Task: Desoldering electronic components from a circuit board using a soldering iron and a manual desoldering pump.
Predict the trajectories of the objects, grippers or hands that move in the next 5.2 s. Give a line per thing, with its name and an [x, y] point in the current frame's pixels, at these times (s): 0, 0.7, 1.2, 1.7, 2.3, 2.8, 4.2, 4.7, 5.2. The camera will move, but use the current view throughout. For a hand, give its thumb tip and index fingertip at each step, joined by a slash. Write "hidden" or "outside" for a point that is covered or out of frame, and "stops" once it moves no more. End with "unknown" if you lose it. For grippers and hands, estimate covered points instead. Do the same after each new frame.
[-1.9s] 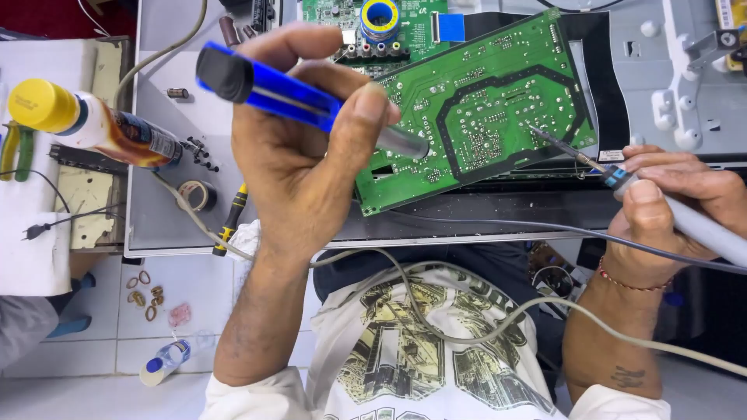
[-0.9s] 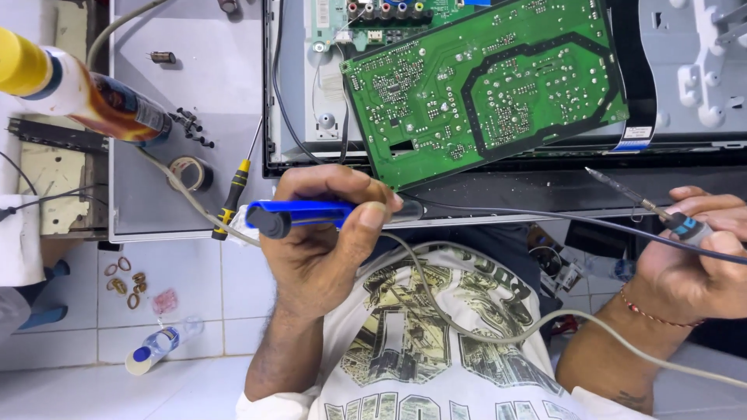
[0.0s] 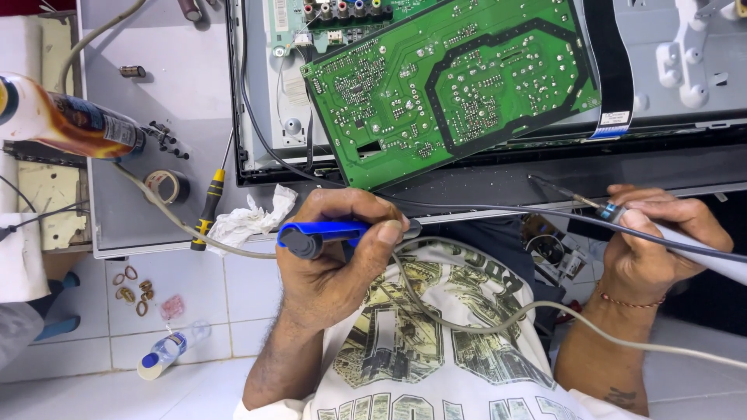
blue and silver desoldering pump: [348, 232] [341, 228] [337, 229] [325, 200] [378, 126] [390, 135] [390, 140] [384, 141] [382, 142]
grey-handled soldering iron: [656, 231] [663, 232] [664, 234] [722, 219] [696, 147] [692, 150] [689, 154] stops
left hand: [389, 228]/[377, 210] [381, 224]/[372, 208] [378, 225]/[369, 208] [369, 191]/[368, 167] [428, 111]/[432, 76] [438, 121]/[440, 82] [437, 123]/[436, 88] [431, 127]/[434, 92] [432, 126]/[434, 93]
right hand: [624, 212]/[638, 212] [626, 213]/[641, 213] [624, 217]/[647, 217] [709, 218]/[710, 215] [670, 125]/[692, 127] [664, 127]/[684, 123] [670, 146]/[678, 119] [680, 151]/[677, 120] [654, 125]/[681, 123]

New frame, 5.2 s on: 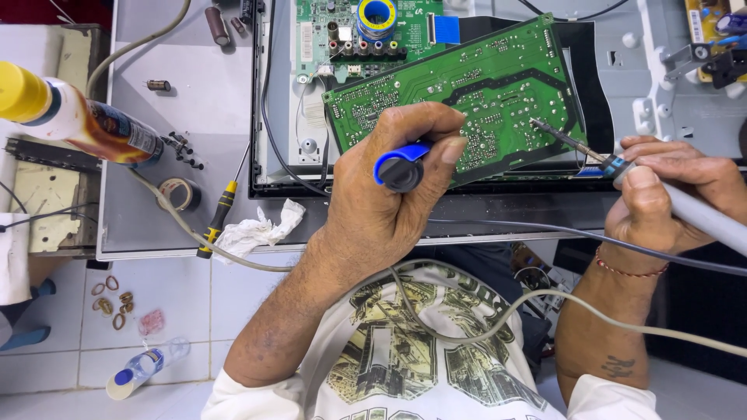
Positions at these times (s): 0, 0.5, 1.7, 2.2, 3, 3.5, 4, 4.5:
grey-handled soldering iron: [661, 192] [663, 192] [670, 191] [678, 191] [662, 177] [633, 212] [632, 206] [619, 221]
right hand: [633, 167]/[656, 166] [640, 185]/[655, 163] [645, 165]/[668, 167] [651, 167]/[672, 170] [635, 148]/[645, 151] [592, 176]/[609, 182] [591, 164]/[611, 176] [581, 175]/[596, 191]

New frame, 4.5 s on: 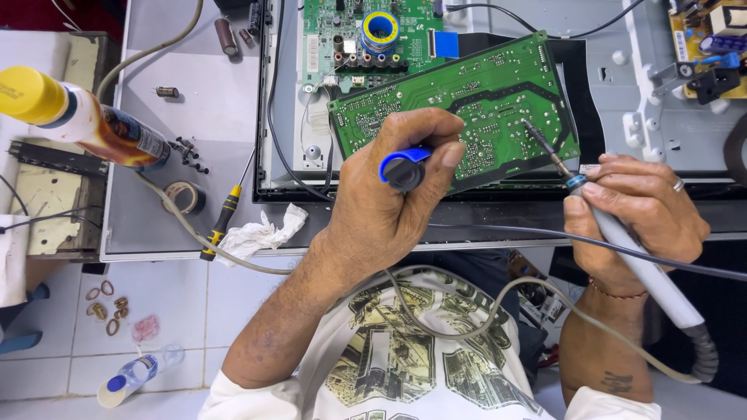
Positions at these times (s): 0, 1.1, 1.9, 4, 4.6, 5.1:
blue and silver desoldering pump: [407, 165] [405, 162] [402, 128] [473, 50] [429, 126] [428, 132]
grey-handled soldering iron: [609, 228] [642, 201] [630, 214] stops
left hand: [451, 157]/[450, 128] [452, 154]/[450, 126] [457, 119]/[427, 114] [484, 71]/[487, 18] [432, 117]/[452, 126] [433, 124]/[450, 137]
right hand: [573, 184]/[588, 198] [606, 165]/[626, 175] [583, 178]/[600, 186] [610, 183]/[627, 191] [615, 203]/[616, 186] [615, 207]/[614, 182]

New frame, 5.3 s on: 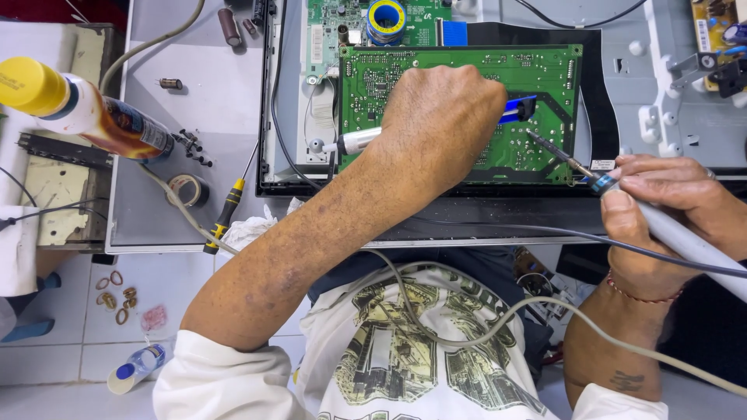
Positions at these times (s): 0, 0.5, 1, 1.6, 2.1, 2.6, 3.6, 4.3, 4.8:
blue and silver desoldering pump: [438, 126] [438, 125] [438, 125] [436, 127] [437, 126] [436, 123] hidden [534, 26] [531, 14]
grey-handled soldering iron: [649, 215] [641, 220] [601, 252] [639, 220] [651, 216] [662, 198] [650, 206] stops
left hand: [441, 121]/[461, 135] [442, 118]/[462, 135] [451, 121]/[466, 135] [442, 117]/[460, 135] [442, 117]/[461, 135] [448, 114]/[459, 129] outside/[557, 60] outside/[560, 47] outside/[515, 50]
right hand: [615, 176]/[632, 188] [604, 198]/[624, 191] [557, 216]/[572, 208] [599, 193]/[616, 189] [616, 177]/[633, 185] [634, 165]/[651, 177] [635, 206]/[619, 178] [639, 209]/[620, 176] [620, 168]/[633, 180]

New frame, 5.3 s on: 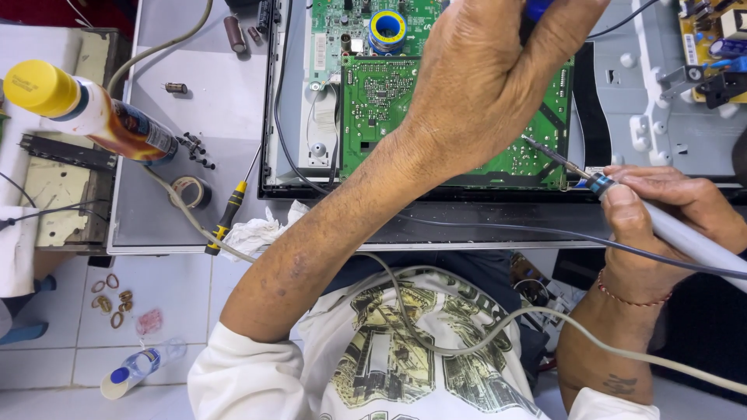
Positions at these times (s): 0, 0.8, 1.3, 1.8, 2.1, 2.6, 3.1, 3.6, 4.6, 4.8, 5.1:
blue and silver desoldering pump: [532, 16] [539, 34] [541, 46] [526, 41] [505, 47] [452, 92] [442, 97] stops
grey-handled soldering iron: [648, 215] [651, 211] [649, 213] [656, 216] [657, 217] [651, 212] [661, 198] [657, 205] [641, 221] [642, 221] [646, 217]
left hand: [585, 2]/outside [596, 32]/outside [595, 49]/outside [576, 36]/outside [559, 35]/[536, 3] [486, 140]/[464, 96] [476, 146]/[461, 97] [473, 147]/[461, 100] [478, 145]/[463, 97] stops
right hand: [621, 205]/[616, 180] [622, 172]/[636, 185] [638, 216]/[620, 182] [628, 204]/[628, 183] [630, 189]/[631, 185] [635, 214]/[622, 179] [632, 175]/[629, 170] [634, 211]/[625, 175] [606, 175]/[617, 191] [609, 172]/[618, 190] [607, 171]/[623, 191]

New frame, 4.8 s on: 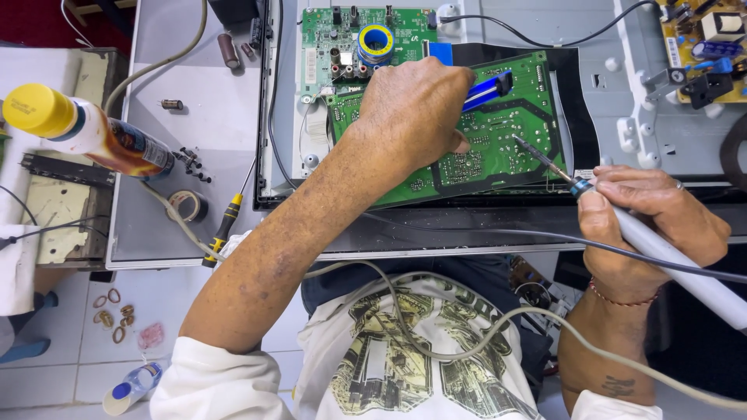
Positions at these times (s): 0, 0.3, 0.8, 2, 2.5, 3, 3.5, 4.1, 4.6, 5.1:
grey-handled soldering iron: [624, 223] [629, 218] [650, 186] [648, 193] [642, 190] [641, 200] [652, 206] [641, 201] [646, 221] [634, 217]
left hand: [466, 152]/[450, 105] [468, 153]/[450, 105] [466, 153]/[449, 104] [465, 152]/[451, 105] [466, 151]/[450, 103] [464, 153]/[452, 99] [462, 152]/[454, 90] [463, 149]/[456, 86] [462, 148]/[457, 89] [463, 150]/[453, 94]
right hand: [591, 175]/[600, 193] [590, 174]/[606, 194] [619, 161]/[637, 171] [621, 172]/[639, 175] [611, 168]/[627, 175] [609, 174]/[623, 184] [639, 192]/[616, 189] [610, 170]/[625, 183] [620, 194]/[636, 201] [607, 192]/[620, 195]

